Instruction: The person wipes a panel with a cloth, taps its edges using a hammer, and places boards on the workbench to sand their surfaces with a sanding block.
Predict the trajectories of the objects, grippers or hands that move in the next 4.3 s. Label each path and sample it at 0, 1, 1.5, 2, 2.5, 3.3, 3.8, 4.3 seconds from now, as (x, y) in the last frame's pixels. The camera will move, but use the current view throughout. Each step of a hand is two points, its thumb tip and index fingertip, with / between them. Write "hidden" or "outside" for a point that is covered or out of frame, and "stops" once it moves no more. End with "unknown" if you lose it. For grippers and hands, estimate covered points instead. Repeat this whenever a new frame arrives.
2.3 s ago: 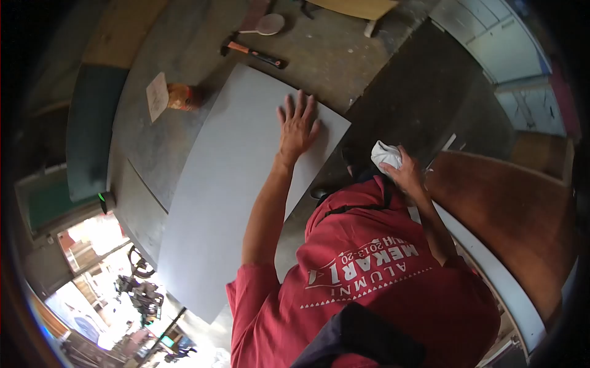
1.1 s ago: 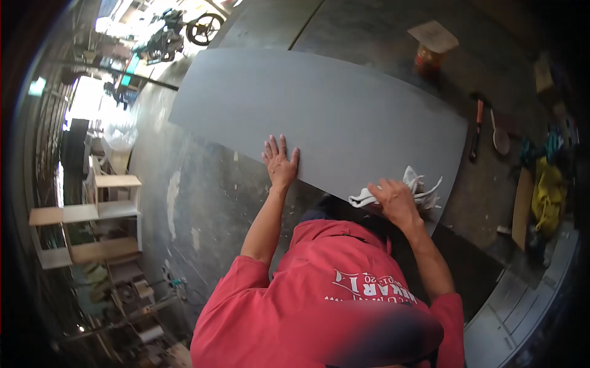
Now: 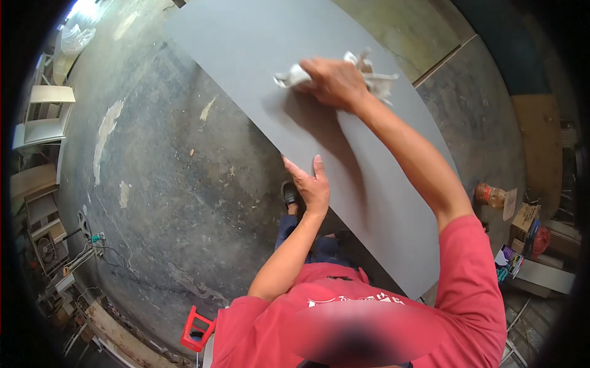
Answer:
white cloth rag: (350, 75) (469, 246) (451, 164) (431, 245) (469, 192) (436, 150) (373, 104) outside
left hand: (318, 155)/(279, 153) (309, 150)/(287, 141) (316, 155)/(294, 144) (403, 199)/(413, 171) (414, 219)/(422, 189) (395, 215)/(402, 188) (308, 149)/(297, 117) (296, 142)/(295, 106)
right hand: (304, 85)/(311, 72) (469, 239)/(478, 239) (444, 144)/(451, 135) (421, 224)/(432, 218) (464, 171)/(474, 173) (419, 139)/(433, 134) (335, 91)/(349, 84) outside

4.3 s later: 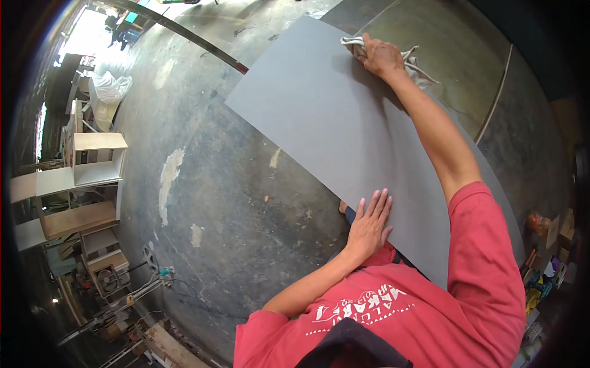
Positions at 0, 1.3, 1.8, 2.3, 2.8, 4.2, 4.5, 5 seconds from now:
white cloth rag: (392, 57) (300, 33) (247, 107) (243, 116) (342, 191) (463, 299) (464, 310) (435, 290)
left hand: (390, 225)/(388, 195) (234, 102)/(233, 104) (227, 101)/(232, 103) (229, 97)/(233, 96) (275, 100)/(286, 76) (299, 79)/(305, 59) (304, 70)/(298, 52) (454, 218)/(470, 205)
right hand: (363, 54)/(369, 44) (278, 30)/(287, 21) (238, 91)/(248, 82) (229, 93)/(235, 89) (345, 164)/(360, 171) (474, 287)/(477, 296) (477, 292)/(481, 301) (447, 271)/(455, 272)

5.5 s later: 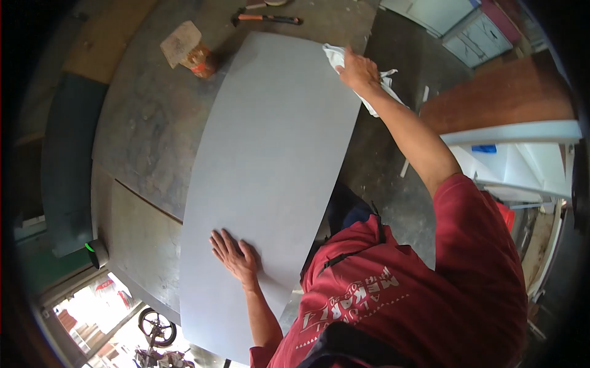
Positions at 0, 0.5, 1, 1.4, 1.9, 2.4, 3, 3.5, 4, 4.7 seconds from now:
white cloth rag: (364, 78) (343, 56) (250, 220) (187, 315) (175, 313) (182, 156) (278, 19) (338, 76) (243, 314) (232, 361)
left hand: (241, 242)/(221, 230) (231, 240)/(210, 239) (265, 250)/(245, 247) (197, 329)/(199, 327) (185, 332)/(192, 330) (188, 181)/(198, 187) (274, 29)/(274, 39) (357, 98)/(342, 105) (267, 328)/(265, 324) outside
right hand: (340, 68)/(350, 54) (327, 50)/(335, 33) (277, 249)/(273, 250) (213, 321)/(212, 319) (200, 325)/(199, 324) (214, 184)/(207, 183) (287, 48)/(282, 43) (361, 113)/(351, 112) (274, 312)/(271, 313) (255, 363)/(253, 366)

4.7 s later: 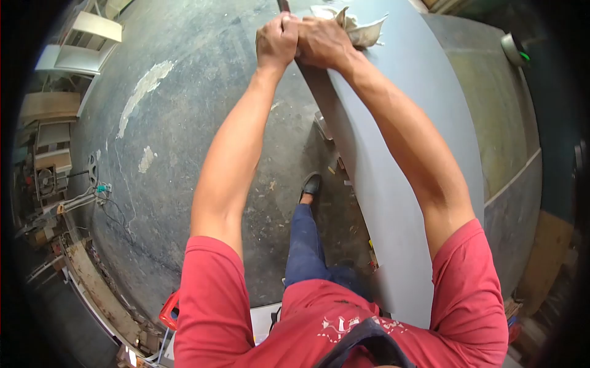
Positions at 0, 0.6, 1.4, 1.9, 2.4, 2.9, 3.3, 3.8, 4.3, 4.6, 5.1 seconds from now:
white cloth rag: (352, 28) (437, 327) (500, 136) (473, 93) (479, 297) (447, 346) outside (406, 354) (423, 343) (460, 314) (462, 300)
left hand: (287, 16)/(295, 20) (424, 329)/(424, 325) (486, 130)/(481, 131) (451, 82)/(449, 79) (473, 301)/(470, 296) (448, 343)/(447, 340) (387, 365)/(386, 361) (401, 291)/(414, 278) (396, 255)/(381, 237) (393, 245)/(375, 221) (373, 206)/(347, 181)
right hand: (300, 45)/(296, 35) (415, 325)/(418, 319) (466, 143)/(474, 133) (439, 104)/(445, 93) (455, 300)/(465, 298) (436, 338)/(443, 338) (373, 363)/(379, 361) (414, 344)/(418, 345) (430, 335)/(434, 336) (470, 307)/(472, 307) (453, 304)/(454, 301)

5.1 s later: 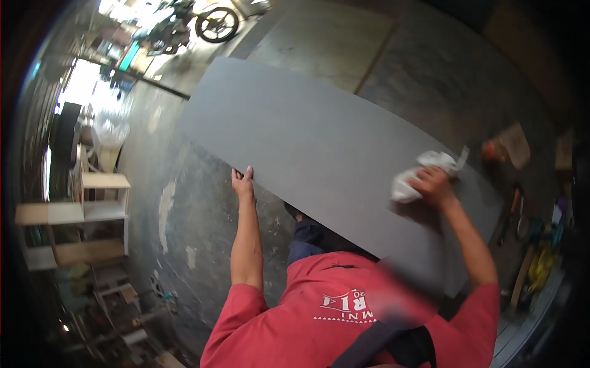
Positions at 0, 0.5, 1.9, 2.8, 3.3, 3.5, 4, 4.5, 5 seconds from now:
white cloth rag: (424, 173) (263, 76) (211, 124) (408, 272) (426, 286) (457, 292) (471, 225) (502, 252) (502, 252)
left hand: (249, 166)/(234, 166) (205, 141)/(200, 140) (188, 145)/(191, 140) (365, 196)/(369, 176) (367, 199)/(375, 178) (365, 199)/(374, 179) (347, 203)/(343, 184) (325, 215)/(300, 203) (324, 205)/(288, 204)
right hand: (416, 186)/(414, 182) (267, 83)/(258, 82) (205, 150)/(202, 150) (401, 256)/(407, 249) (431, 271)/(439, 267) (463, 279)/(472, 274) (465, 207)/(468, 202) (508, 228)/(529, 224) (500, 145)/(514, 140)

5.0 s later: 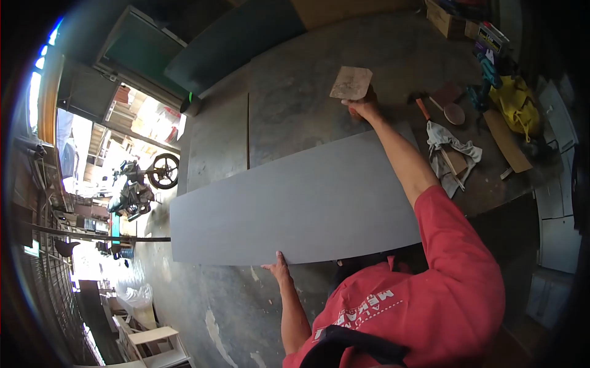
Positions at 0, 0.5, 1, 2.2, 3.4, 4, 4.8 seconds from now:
orange can with flat square cover: (355, 96) (469, 130) (488, 168) (484, 172) stops
long gray laminated panel: (295, 207) (295, 207) (295, 207) (271, 221) (256, 150) (268, 123) (248, 124)
long gray laminated panel: hidden hidden hidden hidden (258, 227) (258, 227) (268, 217)
left hand: (277, 252)/(260, 267) (277, 253)/(261, 267) (278, 250)/(261, 266) (244, 264)/(246, 264) (208, 188)/(213, 184) (216, 170)/(221, 168) (254, 260)/(256, 257)
right hand: (342, 101)/(352, 82) (466, 129)/(475, 119) (484, 165)/(493, 158) (438, 186)/(450, 199) (397, 97)/(403, 105) (364, 69)/(381, 73) (328, 236)/(327, 223)

